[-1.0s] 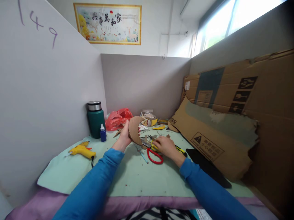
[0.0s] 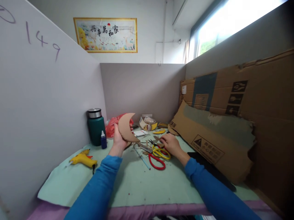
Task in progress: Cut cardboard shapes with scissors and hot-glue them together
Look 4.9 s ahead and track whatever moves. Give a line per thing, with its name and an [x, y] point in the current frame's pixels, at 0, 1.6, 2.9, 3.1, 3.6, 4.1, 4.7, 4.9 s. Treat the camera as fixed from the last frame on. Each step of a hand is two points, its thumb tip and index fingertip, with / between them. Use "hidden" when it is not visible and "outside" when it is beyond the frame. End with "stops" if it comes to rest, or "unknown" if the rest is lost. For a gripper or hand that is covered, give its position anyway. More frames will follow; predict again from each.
crescent-shaped cardboard piece: [125, 128] [145, 132] [146, 151] [146, 147] stops
narrow cardboard strip: [158, 139] [154, 142] [154, 135] [154, 134] [153, 135] [145, 136] [138, 150] [138, 152]
left hand: [118, 125]/[130, 124] [149, 142]/[146, 131] [153, 138]/[155, 144] [155, 142]/[155, 145] [153, 138]/[150, 141] [141, 131]/[140, 132] [141, 132]/[140, 134] [147, 138]/[144, 139]
right hand: [160, 142]/[160, 144] [154, 136]/[154, 134] [151, 137]/[152, 139] [154, 134]/[154, 138] [159, 131]/[160, 134] [150, 140]/[149, 141] [157, 157]/[158, 151] [154, 158]/[156, 152]

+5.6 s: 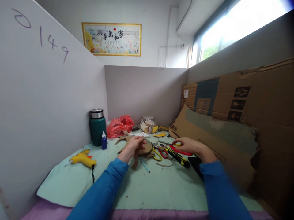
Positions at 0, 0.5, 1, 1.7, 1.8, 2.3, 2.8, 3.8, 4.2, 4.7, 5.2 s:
crescent-shaped cardboard piece: [147, 147] [147, 147] [147, 147] [147, 147] [147, 147] [147, 147] [147, 147] [146, 147] [147, 148] [150, 135] [154, 138]
narrow cardboard strip: [136, 155] [134, 155] [135, 155] [135, 154] [135, 154] [139, 143] [147, 143] [154, 139] [155, 139] [153, 151] [153, 151]
red-handled scissors: [174, 147] [158, 147] [159, 148] [159, 147] [159, 147] [162, 151] [164, 156] stops
left hand: [145, 138]/[144, 139] [144, 136]/[143, 137] [144, 138]/[145, 137] [146, 137]/[146, 137] [146, 136]/[146, 138] [142, 134]/[140, 134] [145, 133]/[143, 137] [145, 151]/[139, 147] [148, 156]/[141, 151] [147, 145]/[145, 135] [154, 152]/[151, 132]
right hand: [174, 149]/[172, 145] [154, 152]/[155, 141] [153, 150]/[154, 142] [154, 147]/[155, 142] [154, 146]/[155, 142] [164, 149]/[164, 147] [143, 153]/[145, 148] [153, 143]/[155, 147] [155, 144]/[155, 148] [156, 138]/[158, 145] [155, 138]/[154, 138]

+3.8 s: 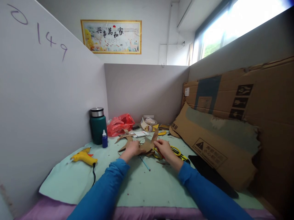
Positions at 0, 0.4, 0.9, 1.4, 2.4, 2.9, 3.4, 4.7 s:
crescent-shaped cardboard piece: [147, 146] [147, 147] [151, 133] [154, 137] [101, 97] hidden [145, 132] [151, 131]
narrow cardboard strip: [155, 137] [156, 137] [154, 150] stops
yellow hot glue gun: [84, 158] [84, 158] [84, 158] [84, 158] [110, 141] [124, 132] [172, 129] [161, 134]
left hand: [146, 150]/[140, 146] [149, 155]/[142, 149] [148, 144]/[146, 133] [155, 151]/[152, 131] [121, 112]/[107, 92] [123, 111]/[102, 69] [141, 121]/[148, 127] [149, 126]/[154, 128]
right hand: [154, 142]/[155, 146] [156, 143]/[156, 146] [157, 137]/[159, 144] [155, 137]/[155, 136] [80, 171]/[80, 165] [127, 140]/[127, 144] [164, 131]/[159, 133] [154, 141]/[156, 135]

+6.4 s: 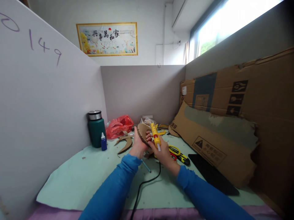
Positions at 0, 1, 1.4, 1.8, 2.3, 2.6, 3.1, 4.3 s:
crescent-shaped cardboard piece: [142, 133] [157, 128] [158, 129] [157, 129] [159, 129] [150, 133] [141, 130] [151, 136]
yellow hot glue gun: [155, 135] [173, 125] [170, 126] [170, 127] [178, 127] [167, 129] [147, 156] [151, 159]
left hand: [137, 126]/[146, 130] [155, 133]/[155, 130] [156, 132]/[156, 132] [156, 132]/[156, 133] [152, 128]/[152, 127] [148, 124]/[147, 123] [138, 122]/[139, 121] [155, 133]/[155, 130]
right hand: [150, 142]/[151, 139] [163, 130]/[166, 126] [160, 132]/[163, 127] [160, 133]/[164, 128] [166, 129]/[169, 127] [158, 132]/[159, 130] [148, 162]/[150, 156] [157, 137]/[157, 138]

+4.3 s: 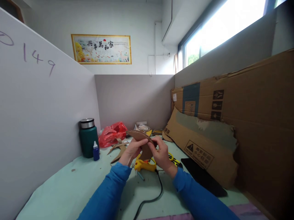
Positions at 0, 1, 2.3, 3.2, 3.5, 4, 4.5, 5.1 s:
crescent-shaped cardboard piece: [144, 142] [136, 139] [156, 145] [124, 129] [130, 131] [128, 132] [129, 130] [126, 126]
yellow hot glue gun: [144, 165] [144, 165] [144, 165] [156, 135] [156, 136] [150, 141] [157, 135] [152, 140]
left hand: [147, 140]/[148, 136] [135, 130]/[134, 130] [152, 150]/[156, 145] [125, 133]/[122, 129] [133, 136]/[130, 131] [132, 133]/[131, 133] [134, 133]/[133, 133] [131, 131]/[129, 130]
right hand: [149, 143]/[150, 144] [155, 152]/[157, 153] [159, 140]/[159, 132] [156, 136]/[154, 137] [153, 141]/[153, 144] [147, 148]/[145, 147] [153, 139]/[154, 146] [150, 143]/[153, 150]

